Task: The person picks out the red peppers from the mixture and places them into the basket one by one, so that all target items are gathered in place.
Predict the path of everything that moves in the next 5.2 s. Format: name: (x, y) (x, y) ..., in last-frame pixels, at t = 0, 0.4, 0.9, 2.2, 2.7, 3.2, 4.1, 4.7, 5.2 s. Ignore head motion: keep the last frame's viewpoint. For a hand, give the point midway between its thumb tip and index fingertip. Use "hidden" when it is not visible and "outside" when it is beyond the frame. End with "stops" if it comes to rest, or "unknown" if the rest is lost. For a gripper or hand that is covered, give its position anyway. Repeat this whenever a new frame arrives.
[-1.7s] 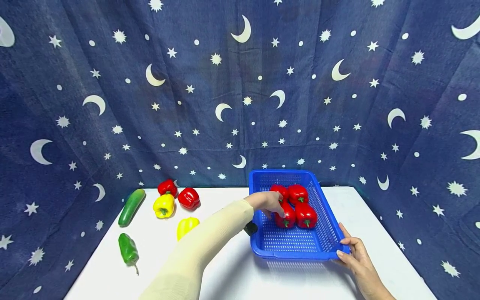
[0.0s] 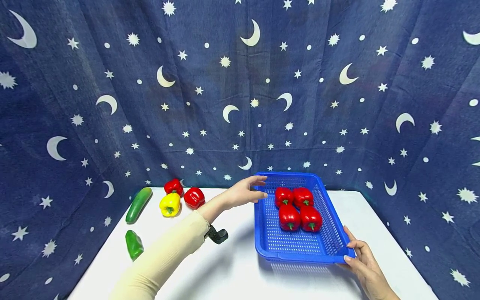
left hand: (270, 188) (259, 191) (242, 191) (200, 186) (196, 188) (198, 191) (198, 199) (204, 198) (201, 204)

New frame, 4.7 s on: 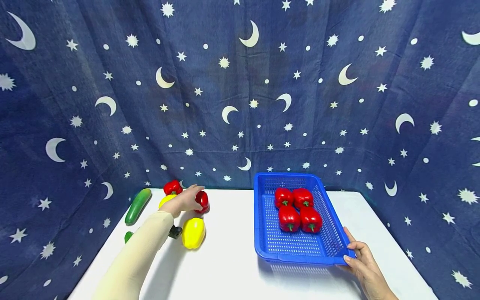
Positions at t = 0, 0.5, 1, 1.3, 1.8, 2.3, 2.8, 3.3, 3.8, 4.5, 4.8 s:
red bell pepper: (199, 201) (200, 202) (202, 202) (202, 202) (202, 203) (205, 203) (204, 203) (203, 202) (203, 202) (204, 198) (209, 192)
left hand: (203, 199) (200, 205) (202, 199) (200, 201) (204, 199) (209, 201) (203, 201) (202, 202) (202, 202) (205, 196) (209, 191)

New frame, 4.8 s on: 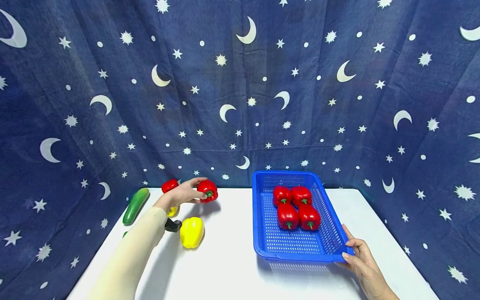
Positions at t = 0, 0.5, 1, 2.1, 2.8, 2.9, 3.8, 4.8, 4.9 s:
red bell pepper: (207, 192) (218, 188) (233, 189) (268, 206) (291, 217) (294, 220) (315, 236) (319, 242) (321, 243)
left hand: (207, 190) (218, 187) (233, 187) (270, 205) (294, 217) (297, 219) (318, 234) (323, 243) (325, 243)

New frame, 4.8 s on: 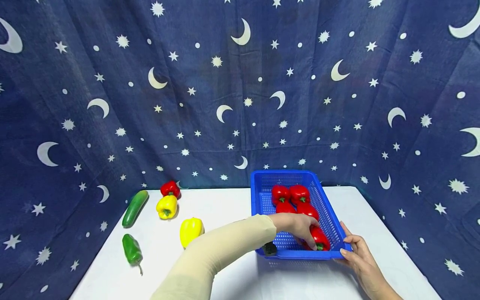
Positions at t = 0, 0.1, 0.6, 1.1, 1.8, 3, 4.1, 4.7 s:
left hand: (321, 240) (323, 241) (321, 240) (317, 235) (313, 218) (260, 184) (193, 182) (178, 184)

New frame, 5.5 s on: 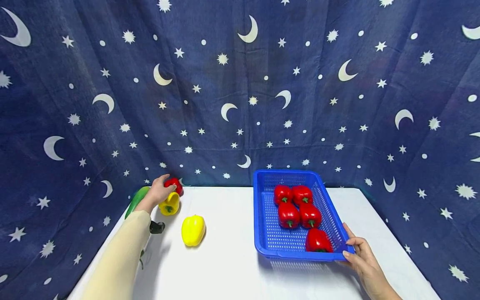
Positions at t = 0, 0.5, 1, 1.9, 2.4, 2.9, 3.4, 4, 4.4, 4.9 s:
red bell pepper: (173, 187) (175, 187) (175, 187) (176, 186) (181, 188) (191, 189) (205, 193) (215, 197) (220, 201) (222, 203)
left hand: (171, 181) (173, 182) (174, 182) (174, 182) (179, 183) (192, 185) (207, 189) (216, 194) (221, 199) (221, 199)

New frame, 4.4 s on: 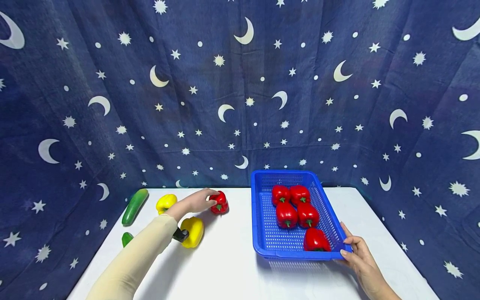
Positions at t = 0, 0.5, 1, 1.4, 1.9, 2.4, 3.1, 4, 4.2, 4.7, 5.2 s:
red bell pepper: (218, 203) (220, 204) (220, 204) (220, 204) (220, 204) (220, 203) (221, 203) (228, 191) (232, 190) (243, 192) (258, 201)
left hand: (218, 200) (219, 200) (217, 200) (218, 200) (218, 201) (218, 202) (219, 202) (225, 191) (229, 190) (241, 191) (256, 199)

